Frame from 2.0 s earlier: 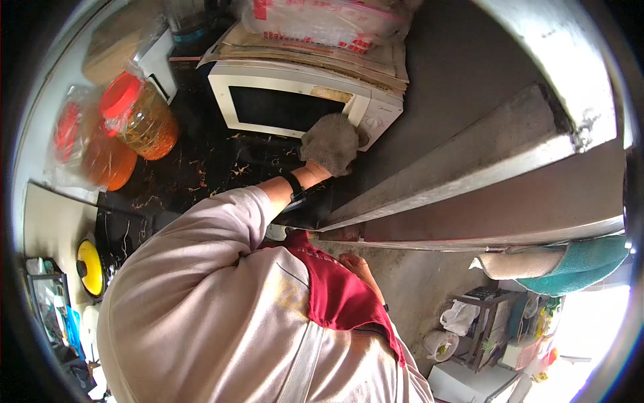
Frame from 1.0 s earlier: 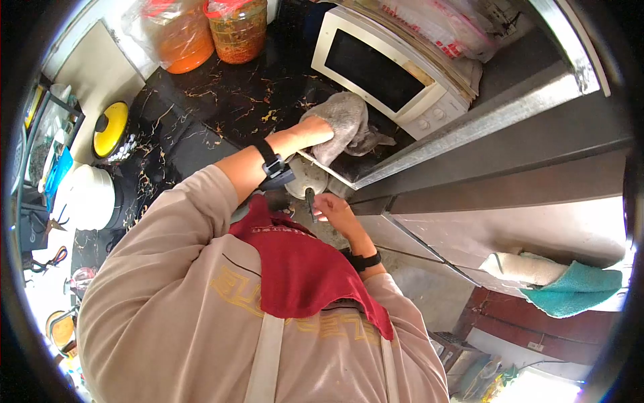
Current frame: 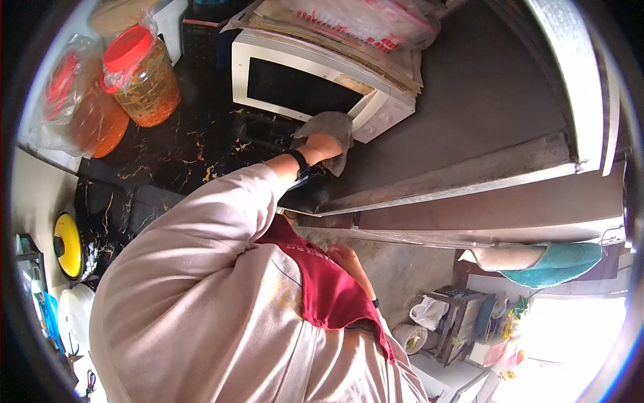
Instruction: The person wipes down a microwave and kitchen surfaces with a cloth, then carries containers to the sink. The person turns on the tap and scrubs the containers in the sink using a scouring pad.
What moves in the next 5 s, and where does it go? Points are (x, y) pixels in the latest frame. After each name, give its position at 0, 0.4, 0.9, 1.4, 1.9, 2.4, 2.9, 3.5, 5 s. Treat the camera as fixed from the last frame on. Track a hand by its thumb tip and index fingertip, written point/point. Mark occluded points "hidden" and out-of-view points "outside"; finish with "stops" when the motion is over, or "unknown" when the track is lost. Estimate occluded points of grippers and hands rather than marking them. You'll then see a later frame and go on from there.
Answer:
grey cleaning cloth: (329, 136) (342, 131) (342, 132) (286, 140) (286, 146) (269, 137) (296, 122) (310, 130) (283, 127)
left hand: (350, 135)/(347, 123) (355, 126)/(357, 114) (343, 113)/(350, 110) (268, 111)/(277, 110) (292, 144)/(293, 137) (314, 142)/(310, 134) (314, 94)/(318, 92) (333, 94)/(338, 100) (343, 128)/(341, 122)
right hand: (330, 249)/(328, 249) (336, 244)/(333, 242) (338, 230)/(335, 227) (330, 234)/(327, 233) (318, 240)/(317, 236) (338, 233)/(336, 228) (343, 216)/(348, 209) (341, 209)/(353, 199) (328, 205)/(337, 196)

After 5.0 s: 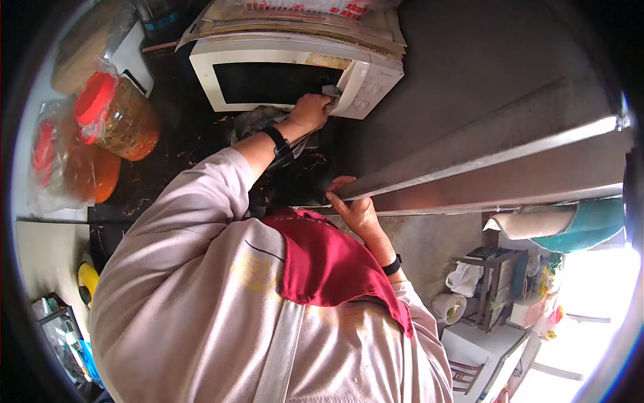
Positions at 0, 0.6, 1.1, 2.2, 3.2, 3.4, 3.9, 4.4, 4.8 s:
grey cleaning cloth: (267, 125) (269, 129) (267, 138) (280, 114) (264, 127) (259, 129) (258, 127) (253, 121) (262, 131)
left hand: (330, 111)/(327, 104) (310, 131)/(317, 123) (233, 101)/(238, 102) (284, 74)/(285, 73) (327, 89)/(333, 83) (310, 110)/(319, 103) (229, 87)/(229, 78) (221, 74)/(220, 63) (232, 102)/(229, 94)

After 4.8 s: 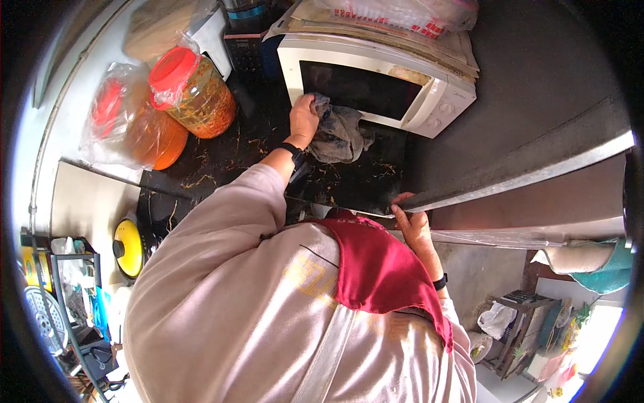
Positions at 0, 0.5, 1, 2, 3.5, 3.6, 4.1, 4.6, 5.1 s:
grey cleaning cloth: (337, 133) (346, 136) (342, 132) (353, 117) (343, 127) (340, 127) (338, 127) (284, 138) (288, 144)
left hand: (312, 100)/(310, 93) (342, 106)/(341, 100) (326, 93)/(322, 90) (344, 69)/(339, 66) (413, 103)/(413, 97) (413, 113)/(416, 106) (350, 124)/(359, 113) (266, 112)/(254, 112) (286, 136)/(260, 118)

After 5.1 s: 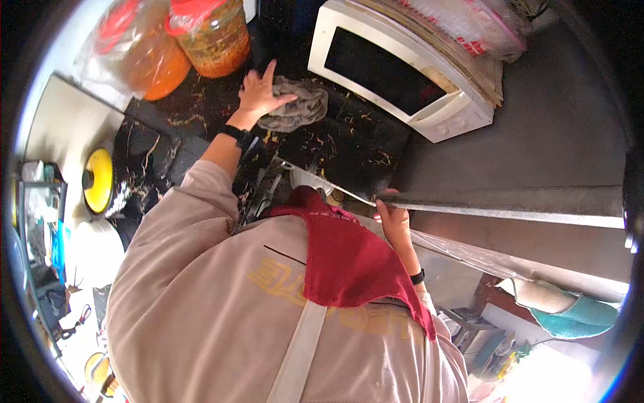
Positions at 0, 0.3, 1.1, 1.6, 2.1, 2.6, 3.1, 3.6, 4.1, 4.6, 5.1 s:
grey cleaning cloth: (295, 105) (304, 106) (305, 243) (271, 228) (164, 252) (197, 186) (173, 232) (189, 190) (211, 168) stops
left hand: (295, 96)/(273, 71) (315, 118)/(304, 91) (299, 228)/(305, 222) (245, 247)/(232, 231) (147, 255)/(142, 240) (174, 268)/(171, 258) (179, 294)/(176, 287) unknown
right hand: (378, 203)/(384, 193) (382, 211)/(390, 202) (347, 255)/(348, 235) (299, 223)/(297, 206) (166, 208)/(158, 184) (200, 161)/(197, 134) (63, 164)/(52, 145) (191, 175)/(184, 159) (270, 136)/(274, 125) (284, 140)/(288, 131) (281, 136)/(283, 132)

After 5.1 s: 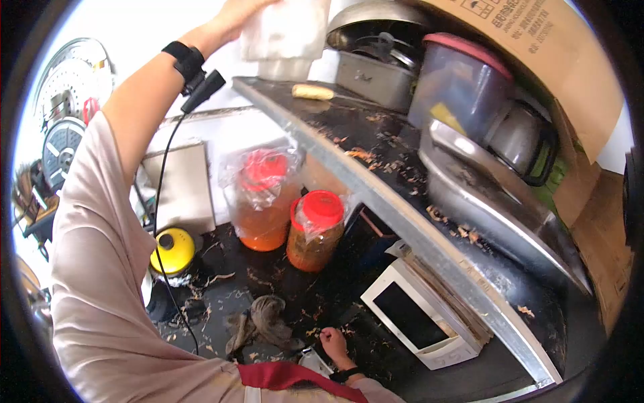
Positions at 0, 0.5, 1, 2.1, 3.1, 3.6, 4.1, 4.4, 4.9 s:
grey cleaning cloth: (262, 324) (262, 324) (251, 320) (254, 322) (252, 321) (251, 321) (253, 321) (249, 322) (215, 311)
translucent container with pink lid: (285, 25) (155, 255) (145, 327) (140, 334) stops
translucent container with pink lid: (284, 68) (284, 68) (284, 68) (284, 68) (288, 50) (286, 51) (68, 87) hidden (84, 363)
left hand: outside (111, 243)/(104, 192) (150, 357)/(108, 319) (116, 358)/(95, 325) (293, 57)/(269, 44) (282, 54)/(267, 47) (96, 20)/(111, 4) unknown
right hand: (321, 334)/(324, 332) (270, 322)/(280, 301) (255, 328)/(258, 304) (255, 330)/(262, 307) (255, 327)/(263, 305) (255, 328)/(262, 306) (259, 327)/(262, 308) (264, 313)/(263, 296) (205, 310)/(199, 287)

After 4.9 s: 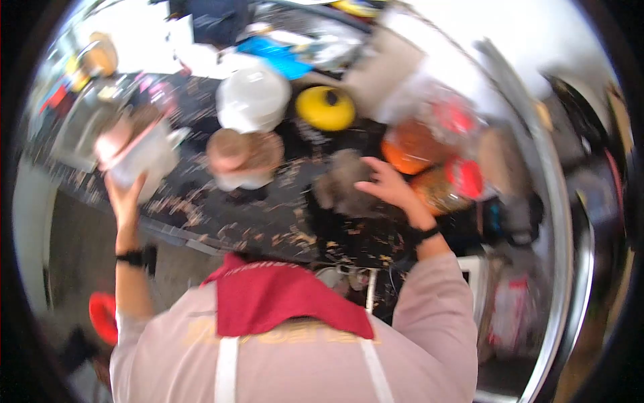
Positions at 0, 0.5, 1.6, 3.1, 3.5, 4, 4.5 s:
grey cleaning cloth: (347, 183) (347, 183) (347, 183) (537, 102) (528, 78) (538, 116) (537, 98)
translucent container with pink lid: (139, 153) (163, 149) (173, 153) (166, 159) stops
left hand: (143, 174)/(122, 161) (169, 170)/(147, 160) (181, 184)/(168, 174) (182, 188)/(160, 175) (183, 180)/(162, 165) unknown
right hand: (363, 182)/(368, 159) (501, 48)/(503, 40) (375, 139)/(375, 122) (525, 87)/(528, 83) (527, 72)/(527, 59) (531, 112)/(536, 114) (544, 94)/(545, 86)

